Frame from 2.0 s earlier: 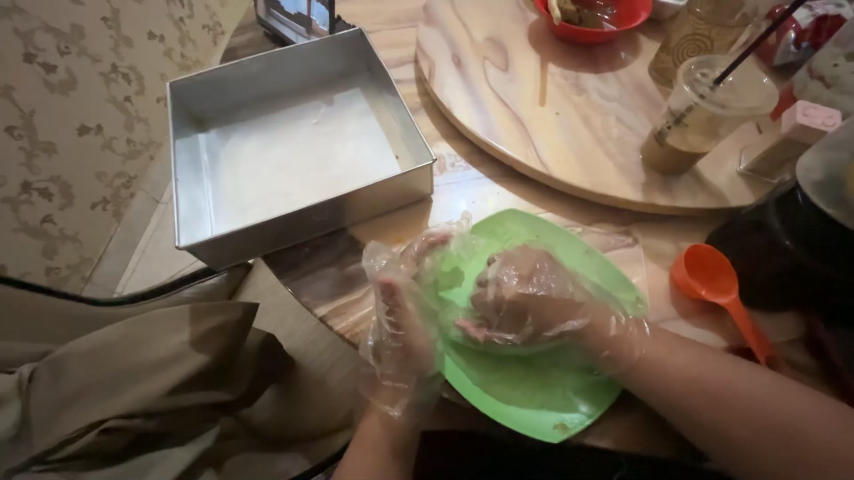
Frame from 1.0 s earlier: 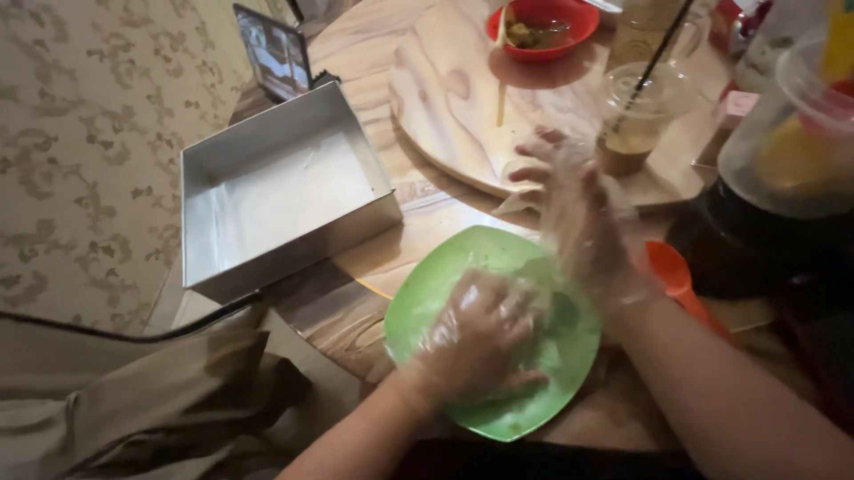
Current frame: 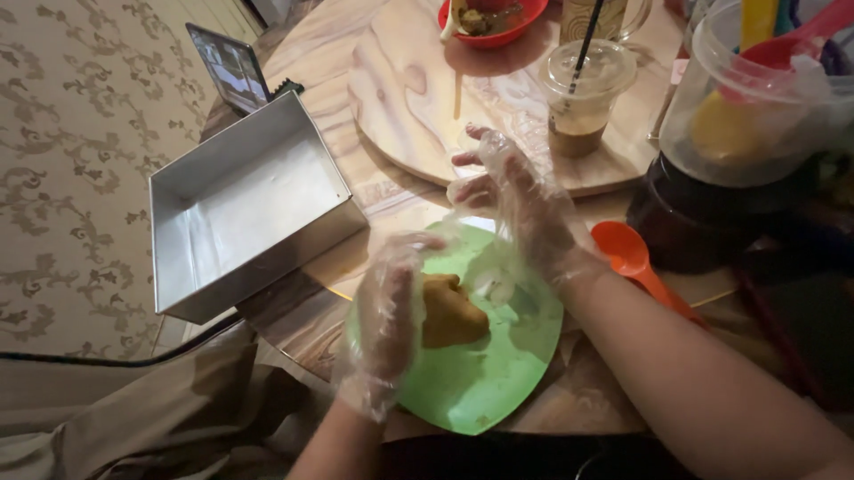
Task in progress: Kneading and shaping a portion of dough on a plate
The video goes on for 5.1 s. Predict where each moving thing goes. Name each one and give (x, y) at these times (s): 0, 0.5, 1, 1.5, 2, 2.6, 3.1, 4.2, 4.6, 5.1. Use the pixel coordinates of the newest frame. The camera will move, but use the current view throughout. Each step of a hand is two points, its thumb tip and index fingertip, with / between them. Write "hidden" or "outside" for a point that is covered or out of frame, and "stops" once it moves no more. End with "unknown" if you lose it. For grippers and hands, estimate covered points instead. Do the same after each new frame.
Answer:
brown dough: (450, 312) (449, 303) (449, 291) (450, 289) (450, 283) (468, 313) (479, 333) (461, 312) (408, 317) (423, 341)
left hand: (404, 258)/(443, 251) (474, 322)/(427, 282) (457, 293)/(440, 307) (485, 295)/(457, 302) (448, 282)/(448, 269) (466, 307)/(461, 298) (476, 290)/(458, 295) (460, 254)/(448, 276) (305, 290)/(334, 238) (349, 306)/(359, 290)
right hand: (497, 143)/(472, 132) (485, 147)/(465, 134) (489, 156)/(466, 139) (491, 157)/(457, 155) (484, 165)/(450, 166) (478, 165)/(451, 161) (477, 168)/(448, 170) (493, 158)/(454, 168) (390, 330)/(379, 272) (420, 279)/(415, 291)

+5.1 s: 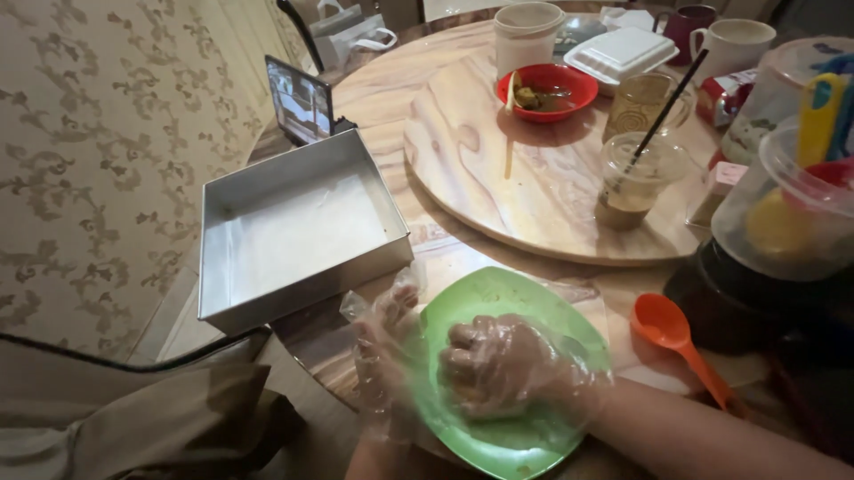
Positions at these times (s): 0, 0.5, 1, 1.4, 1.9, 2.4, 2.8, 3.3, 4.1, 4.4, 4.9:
brown dough: (483, 397) (468, 378) (504, 338) (499, 347) (499, 342) (506, 378) (500, 365) (491, 347) (493, 361) stops
left hand: (377, 348)/(388, 332) (373, 321)/(420, 300) (409, 311)/(439, 304) (410, 311)/(438, 310) (500, 296)/(486, 285) (551, 360)/(523, 338) (545, 332)/(515, 334) (410, 292)/(417, 268) (383, 312)/(421, 299) (385, 319)/(428, 311) (534, 372)/(530, 321)
right hand: (483, 333)/(481, 345) (479, 345)/(486, 353) (485, 323)/(480, 325) (489, 346)/(463, 310) (703, 353)/(617, 254) (612, 230)/(554, 206) (619, 222)/(558, 202) (510, 338)/(475, 274) (453, 336)/(466, 340) (444, 356)/(446, 327) (653, 216)/(574, 169)

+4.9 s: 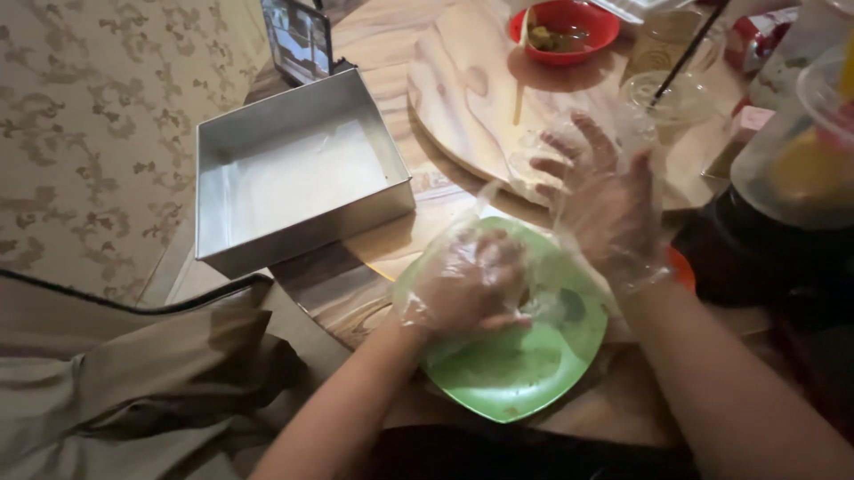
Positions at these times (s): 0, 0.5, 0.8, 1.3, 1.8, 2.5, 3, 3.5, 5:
brown dough: (484, 315) (490, 317) (494, 318) (483, 305) (486, 299) (490, 291) (495, 314) (500, 335) (505, 342)
green plastic plate: (500, 320) (500, 320) (500, 320) (500, 320) (500, 320) (500, 320) (500, 320) (500, 320) (505, 355)
left hand: (529, 320)/(528, 271) (534, 314)/(518, 292) (533, 291)/(519, 292) (340, 294)/(392, 264) (329, 280)/(378, 251) (444, 255)/(451, 247) (537, 350)/(520, 315) (507, 305)/(532, 288) (440, 290)/(406, 275)
right hand: (660, 159)/(581, 113) (637, 162)/(572, 132) (634, 166)/(564, 134) (459, 273)/(437, 229) (436, 306)/(450, 292) (597, 171)/(538, 127) (644, 202)/(567, 131) (546, 160)/(519, 151) (524, 371)/(501, 329)

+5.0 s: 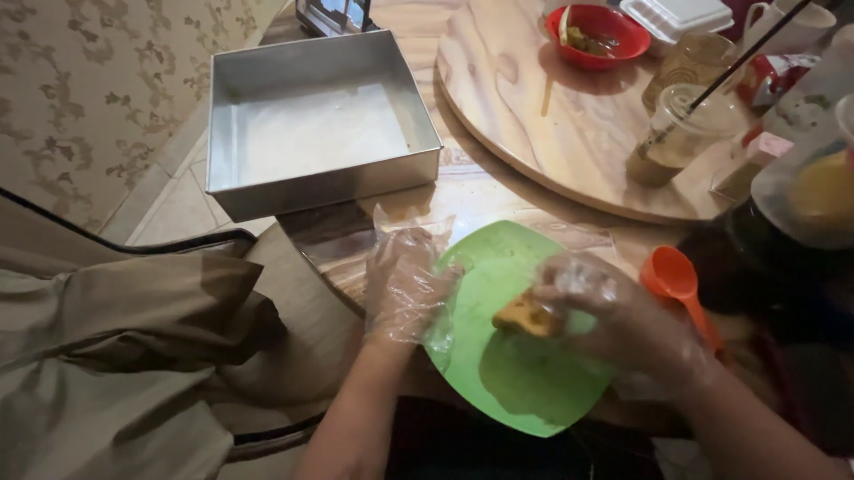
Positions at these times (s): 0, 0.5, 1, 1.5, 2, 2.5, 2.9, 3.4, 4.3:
brown dough: (531, 313) (560, 338) (523, 331) (513, 321) (517, 307) (521, 291) (505, 299) (516, 290) hidden
green plastic plate: (523, 328) (516, 329) (513, 321) (508, 304) (512, 295) (516, 308) (521, 303) stops
left hand: (465, 259)/(428, 242) (460, 264)/(430, 246) (459, 258)/(426, 243) (449, 245)/(404, 232) (449, 245)/(413, 234) (452, 250)/(421, 234) (453, 247)/(428, 244) (469, 234)/(434, 213) (585, 267)/(541, 271)
right hand: (546, 342)/(532, 299) (583, 408)/(574, 337) (511, 349)/(521, 335) (489, 333)/(511, 312) (535, 287)/(553, 305) (515, 266)/(513, 262) (508, 280)/(507, 229) (697, 222)/(624, 163) (692, 234)/(641, 173)

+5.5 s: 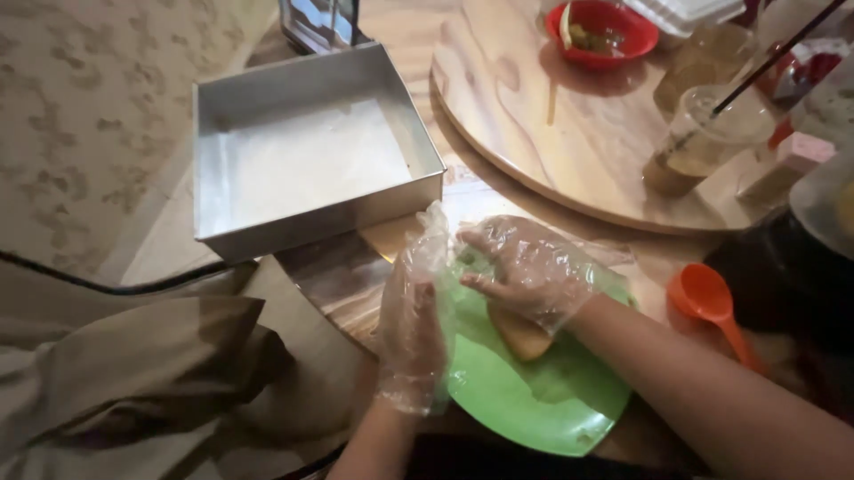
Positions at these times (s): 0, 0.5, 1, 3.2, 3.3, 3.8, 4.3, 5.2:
brown dough: (520, 324) (534, 328) (544, 301) (544, 301) (544, 301) (544, 301) (508, 308) (511, 295)
green plastic plate: (536, 347) (523, 340) (534, 341) (586, 320) (586, 320) (586, 320) (555, 300) (558, 272)
left hand: (425, 284)/(436, 243) (421, 280)/(440, 243) (438, 255)/(452, 227) (488, 331)/(517, 197) (487, 333)/(524, 194) (515, 386)/(508, 335) (518, 378)/(513, 372) (472, 332)/(470, 317)
right hand: (461, 280)/(461, 239) (468, 253)/(491, 242) (599, 275)/(574, 188) (507, 268)/(486, 238) (509, 329)/(487, 293) (563, 259)/(548, 264) (449, 258)/(457, 211) (455, 235)/(464, 208)

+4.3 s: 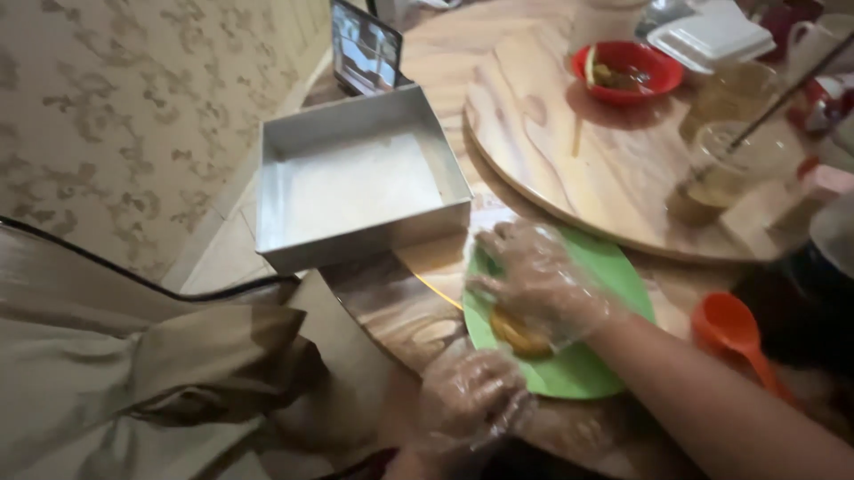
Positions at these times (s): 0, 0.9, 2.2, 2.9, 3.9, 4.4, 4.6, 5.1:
brown dough: (523, 324) (527, 312) (544, 325) (548, 327) (516, 346) (554, 363) (548, 365) (575, 401)
green plastic plate: (558, 312) (566, 288) (574, 327) (574, 327) (528, 374) (553, 365) (541, 365) (563, 402)
left hand: (526, 385)/(523, 380) (486, 344)/(485, 330) (492, 325)/(494, 280) (491, 328)/(492, 282) (440, 319)/(399, 278) (446, 304)/(447, 296) (425, 343)/(427, 322) (475, 359)/(457, 324)
right hand: (466, 275)/(475, 232) (473, 254)/(483, 230) (519, 273)/(528, 234) (521, 259)/(529, 246) (583, 327)/(627, 348) (454, 334)/(427, 288) (525, 314)/(495, 273) (492, 365)/(463, 303)

